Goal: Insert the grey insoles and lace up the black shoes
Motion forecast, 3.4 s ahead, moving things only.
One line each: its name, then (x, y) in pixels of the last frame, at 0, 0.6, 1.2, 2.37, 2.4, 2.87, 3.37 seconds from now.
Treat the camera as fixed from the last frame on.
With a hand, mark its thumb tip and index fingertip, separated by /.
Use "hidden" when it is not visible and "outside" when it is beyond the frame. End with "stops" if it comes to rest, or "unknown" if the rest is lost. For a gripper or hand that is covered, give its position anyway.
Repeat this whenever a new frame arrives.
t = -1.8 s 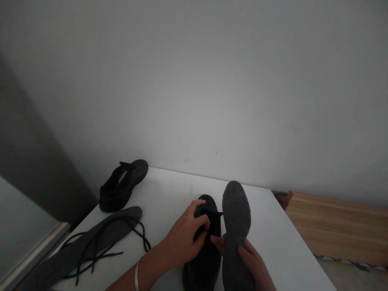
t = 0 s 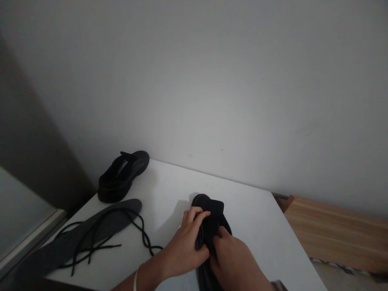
left hand: (201, 249)/(212, 214) (199, 250)/(211, 215) (198, 248)/(211, 215) (197, 247)/(211, 215) (197, 247)/(211, 216) (197, 247)/(211, 221) (195, 242)/(210, 228)
right hand: (219, 250)/(211, 250) (216, 234)/(206, 228) (217, 240)/(207, 243) (214, 251)/(206, 251) (212, 247)/(204, 245) (212, 244)/(204, 239) (227, 240)/(219, 232)

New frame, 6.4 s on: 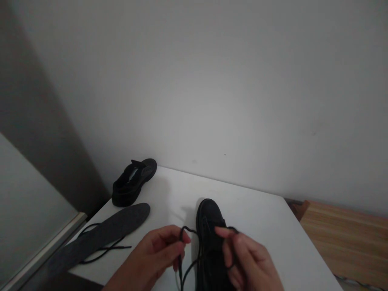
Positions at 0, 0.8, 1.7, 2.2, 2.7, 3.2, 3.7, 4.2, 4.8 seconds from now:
black shoelace: (191, 265) (213, 206) (215, 207) stops
left hand: (187, 243)/(188, 243) (145, 198)/(144, 184) (201, 216)/(195, 214) (202, 219)/(199, 219) (203, 217)/(200, 217) (203, 217)/(199, 220) (205, 221)/(204, 221) (205, 219)/(202, 221) (202, 235)/(200, 241)
right hand: (230, 234)/(212, 233) (287, 230)/(285, 221) (247, 219)/(243, 217) (245, 221)/(240, 220) (244, 221)/(240, 220) (236, 223)/(232, 220) (230, 225)/(229, 225) (229, 225)/(227, 225) (235, 238)/(229, 236)

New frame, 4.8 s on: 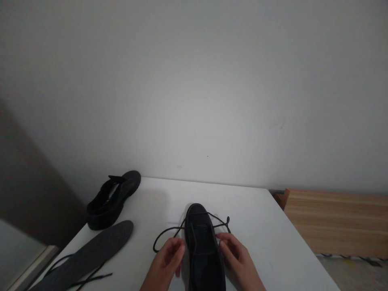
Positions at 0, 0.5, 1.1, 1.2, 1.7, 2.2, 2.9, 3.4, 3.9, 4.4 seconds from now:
black shoelace: (200, 213) (203, 214) (203, 213) (202, 214) (195, 214) (193, 216) (193, 215) (195, 215) (193, 216) (192, 217)
left hand: (185, 245)/(187, 250) (200, 230)/(199, 227) (192, 222)/(196, 226) (191, 216)/(194, 221) (161, 236)/(167, 232) (177, 229)/(182, 230) (179, 228)/(182, 230) (185, 230)/(189, 231) (188, 227)/(191, 229) (183, 215)/(187, 216)
right hand: (220, 240)/(216, 238) (213, 231)/(202, 228) (216, 227)/(206, 226) (217, 228)/(206, 227) (214, 228)/(206, 229) (212, 226)/(206, 230) (213, 226)/(206, 230) (210, 226)/(204, 230) (204, 225)/(195, 227) (203, 222)/(198, 224)

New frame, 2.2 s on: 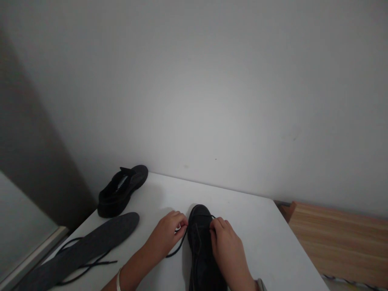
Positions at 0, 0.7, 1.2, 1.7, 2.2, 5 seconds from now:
black shoelace: (198, 216) (198, 215) (200, 215) (198, 216) (197, 217) (284, 250)
left hand: (182, 227)/(187, 229) (184, 226)/(187, 228) (189, 229)/(193, 230) (193, 227)/(195, 229) (189, 214)/(192, 216) (274, 253)/(278, 254)
right hand: (216, 229)/(209, 231) (217, 229)/(210, 231) (214, 229)/(208, 231) (208, 227)/(199, 227) (208, 224)/(203, 225) unknown

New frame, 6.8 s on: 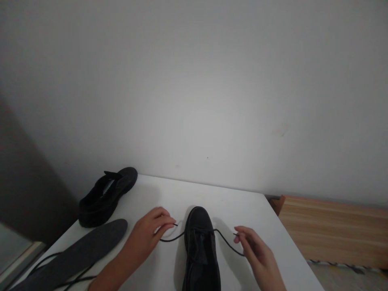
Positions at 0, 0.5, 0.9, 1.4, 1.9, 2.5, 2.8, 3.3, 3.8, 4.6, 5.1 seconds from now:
black shoelace: (201, 230) (201, 231) (201, 231) (202, 230) (206, 229) (210, 226) (210, 225) (210, 227) (203, 242) (202, 236) (203, 236)
left hand: (173, 222)/(176, 226) (183, 234)/(187, 240) (186, 233)/(188, 240) (188, 237)/(193, 238) (194, 248)/(201, 241) (194, 238)/(202, 233) (195, 233)/(199, 232) (196, 228)/(203, 229) (157, 189)/(156, 191) (197, 255)/(192, 274) (206, 282)/outside
right hand: (241, 236)/(236, 232) (219, 240)/(217, 245) (218, 239)/(213, 242) (216, 245)/(211, 234) (218, 251)/(205, 238) (215, 243)/(205, 238) (214, 242)/(204, 241) (213, 242)/(203, 242) (309, 234)/(303, 231) (216, 252)/(217, 268) (215, 277)/outside

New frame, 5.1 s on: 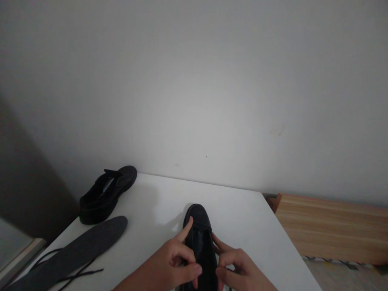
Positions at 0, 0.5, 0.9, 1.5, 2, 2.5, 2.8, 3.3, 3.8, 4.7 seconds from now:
black shoelace: (201, 231) (199, 231) (199, 230) (200, 232) (205, 260) (205, 257) (204, 248) (199, 229) (199, 231) (200, 233)
left hand: (205, 274)/(200, 288) (192, 255)/(185, 280) unknown
right hand: (213, 269)/(218, 285) (216, 249)/(225, 274) (206, 278)/outside (219, 258)/(219, 275) unknown

